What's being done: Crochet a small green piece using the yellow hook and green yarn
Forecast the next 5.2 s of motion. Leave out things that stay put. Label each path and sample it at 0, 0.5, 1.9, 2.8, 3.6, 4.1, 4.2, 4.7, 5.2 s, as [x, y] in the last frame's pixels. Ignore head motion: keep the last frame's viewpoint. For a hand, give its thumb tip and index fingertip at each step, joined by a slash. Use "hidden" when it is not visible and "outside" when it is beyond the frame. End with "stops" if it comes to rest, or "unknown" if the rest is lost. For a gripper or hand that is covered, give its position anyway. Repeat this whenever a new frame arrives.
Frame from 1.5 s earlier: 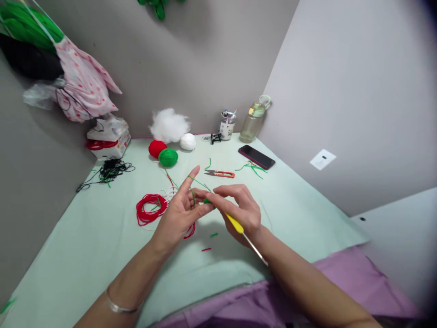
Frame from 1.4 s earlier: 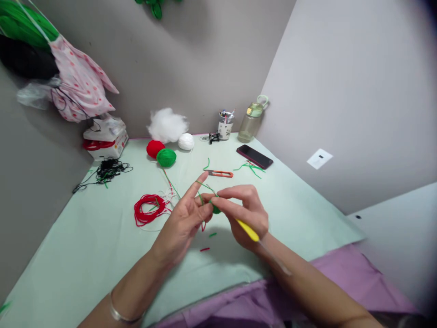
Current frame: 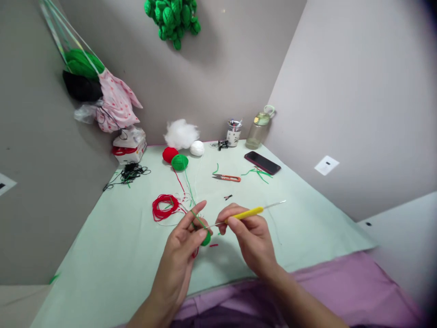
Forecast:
yellow crochet hook: [247, 214] [236, 242] [236, 223] [234, 216] [188, 191] [158, 189] [161, 195] [177, 199] [215, 181]
small green crocheted ball: [206, 238] [209, 241] [210, 245] [203, 242] [183, 202] [175, 190] [175, 199] [187, 201] [196, 193]
orange thread snips: [227, 178] [227, 178] [227, 178] [227, 178] [223, 176] [219, 175] [217, 176] [203, 192] [213, 189]
green yarn strand: [190, 190] [188, 187] [190, 191] [192, 188] [196, 184] [202, 178] [204, 178] [206, 180] [194, 173]
white yarn strand: [183, 200] [183, 200] [183, 200] [183, 200] [188, 204] [191, 207] [194, 208] [198, 208] hidden
loose coil of red yarn: [166, 208] [166, 208] [166, 208] [166, 208] [181, 220] [176, 208] [180, 206] [188, 211] [168, 208]
left hand: [207, 224]/[202, 202] [210, 225]/[196, 201] [210, 228]/[200, 205] [207, 221]/[200, 204] [186, 190]/[180, 192] [173, 176]/[167, 185] [175, 179]/[169, 189] [187, 184]/[181, 195] [205, 181]/[198, 183]
right hand: [224, 219]/[214, 223] [216, 231]/[203, 226] [217, 223]/[209, 225] [214, 219]/[205, 221] [218, 185]/[211, 176] [224, 173]/[219, 178] [219, 171]/[213, 180] [201, 194]/[199, 199] [208, 194]/[202, 173]

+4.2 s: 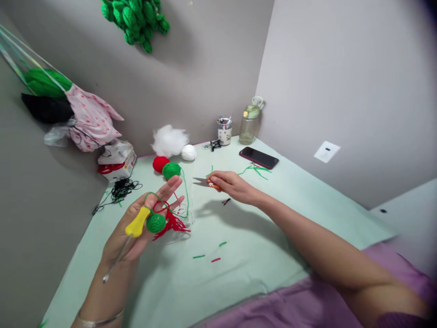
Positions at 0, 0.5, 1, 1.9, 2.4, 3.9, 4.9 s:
yellow crochet hook: [138, 221] [159, 222] [205, 190] [209, 194] [213, 193] [216, 195] [229, 172]
small green crocheted ball: [156, 222] [171, 223] [186, 207] [181, 214] [187, 213] [188, 206] [211, 187]
orange thread snips: [209, 183] [187, 208] [206, 202] [227, 195] stops
green yarn strand: [186, 193] [190, 195] [177, 187] stops
loose coil of red yarn: [171, 223] [181, 227] [160, 227] stops
left hand: [153, 200]/[149, 212] [168, 203]/[164, 215] [193, 192]/[188, 194] [195, 208]/[195, 212] [192, 200]/[200, 205] [192, 205]/[195, 200] [180, 195]/[183, 200]
right hand: [211, 177]/[207, 186] [189, 209]/[190, 213] [199, 207]/[190, 183] [195, 198]/[200, 207] [200, 185]/[206, 197] [202, 186]/[209, 198] [215, 167]/[217, 176]

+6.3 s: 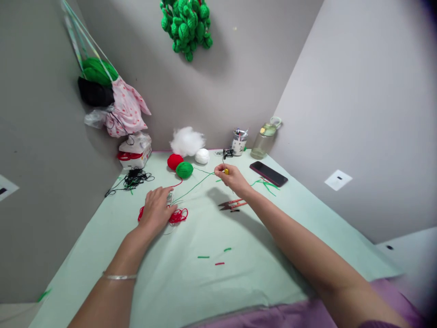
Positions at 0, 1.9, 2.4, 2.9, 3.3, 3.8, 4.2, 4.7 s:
yellow crochet hook: [226, 171] hidden hidden hidden hidden hidden hidden [238, 146]
small green crocheted ball: hidden hidden hidden [246, 157] [232, 161] [225, 163] stops
black plastic clip: [228, 153] [228, 153] [228, 153] [228, 153] [228, 153] [230, 153] [246, 123] [253, 130]
green yarn strand: [201, 180] hidden hidden [195, 181] [196, 181] [194, 179] [193, 178] [193, 167]
white yarn strand: [170, 199] hidden hidden [195, 213] [196, 215] [197, 216] [198, 215] [190, 202]
loose coil of red yarn: [171, 216] [157, 216] stops

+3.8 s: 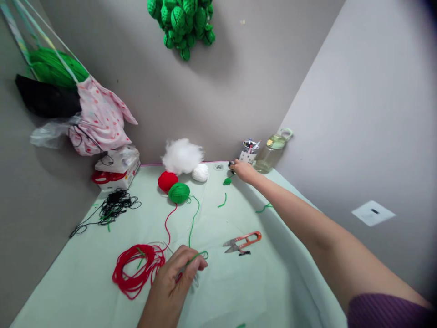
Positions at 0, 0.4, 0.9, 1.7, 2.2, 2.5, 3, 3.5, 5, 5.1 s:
yellow crochet hook: hidden hidden [245, 166] [256, 275] [264, 271] [291, 258] [271, 273] [271, 279] stops
black plastic clip: [232, 168] [252, 135] [259, 143] stops
green yarn strand: [191, 231] [191, 230] [193, 217] [201, 240] [206, 236] [237, 232] [228, 252] [225, 258] [213, 260] [213, 260]
white yarn strand: [195, 282] [197, 281] [186, 259] [224, 274] [209, 261] [135, 239] [176, 263] [238, 297] [159, 271] [159, 271]
left hand: [200, 256]/[204, 273] [203, 258]/[207, 275] [174, 236]/[189, 237] [224, 281]/[235, 270] [227, 294]/[237, 289] [152, 246]/[151, 243] [200, 257]/[201, 250] [233, 310]/[234, 307] [237, 290]/[235, 292] [238, 290]/[236, 292]
right hand: [231, 174]/[231, 168] [255, 137]/[250, 134] [233, 168]/[228, 170] [229, 263]/[229, 276] [238, 276]/[240, 278] [272, 233]/[271, 242] [248, 257]/[248, 261] [245, 270]/[244, 265] [244, 264]/[242, 255] [245, 265]/[243, 255]

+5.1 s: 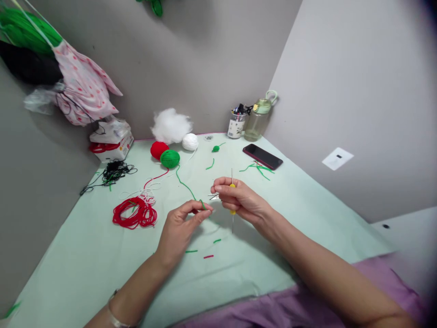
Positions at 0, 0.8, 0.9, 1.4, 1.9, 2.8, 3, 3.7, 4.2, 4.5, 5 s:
yellow crochet hook: [233, 200] [228, 203] [229, 202] [222, 207] [225, 199] [227, 198] [230, 200] [231, 204] [231, 206] [232, 208] [227, 195]
red yarn scrap: [208, 256] [208, 256] [208, 256] [208, 256] [208, 256] [208, 256] [208, 256] [247, 220] [265, 203] hidden hidden
green yarn scrap: [217, 241] [217, 241] [217, 241] [217, 241] [217, 241] [217, 241] [217, 241] [250, 219] [265, 209] [265, 207] [266, 201]
left hand: [210, 209]/[210, 213] [207, 208]/[206, 210] [208, 208]/[207, 211] [205, 205]/[204, 206] [207, 204]/[204, 207] [210, 212]/[206, 214] [209, 209]/[204, 212] [188, 193]/[182, 195] [192, 196]/[189, 200] [196, 200]/[194, 203] [197, 199]/[194, 203]
right hand: [213, 188]/[215, 188] [208, 191]/[209, 194] [211, 190]/[214, 192] [201, 220]/[204, 218] [205, 206]/[206, 208] [206, 202]/[209, 204] [214, 183]/[208, 198] [183, 262]/[187, 253] [269, 184]/[274, 195] [231, 192]/[231, 210] [235, 186]/[222, 194]

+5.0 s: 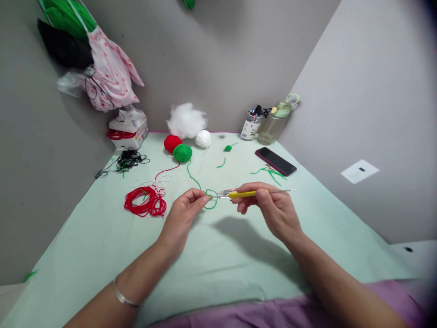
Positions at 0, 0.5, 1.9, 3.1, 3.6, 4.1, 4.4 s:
yellow crochet hook: [244, 194] [250, 205] [253, 196] [257, 192] [272, 202] [263, 226] [279, 207]
green yarn strand: [197, 183] [199, 184] [199, 184] [216, 205] [199, 188] [200, 184] [198, 184]
green yarn scrap: [281, 206] [286, 197] stops
left hand: [211, 195]/[207, 199] [212, 196]/[209, 200] [219, 202]/[216, 207] [202, 167]/[222, 183] [219, 200]/[231, 188] [231, 203]/[226, 184] [229, 204]/[230, 188]
right hand: [257, 186]/[238, 193] [237, 202]/[233, 202] [234, 196]/[225, 202] [237, 198]/[229, 202] [245, 200]/[235, 201] [235, 211]/[224, 207] [248, 204]/[239, 201]

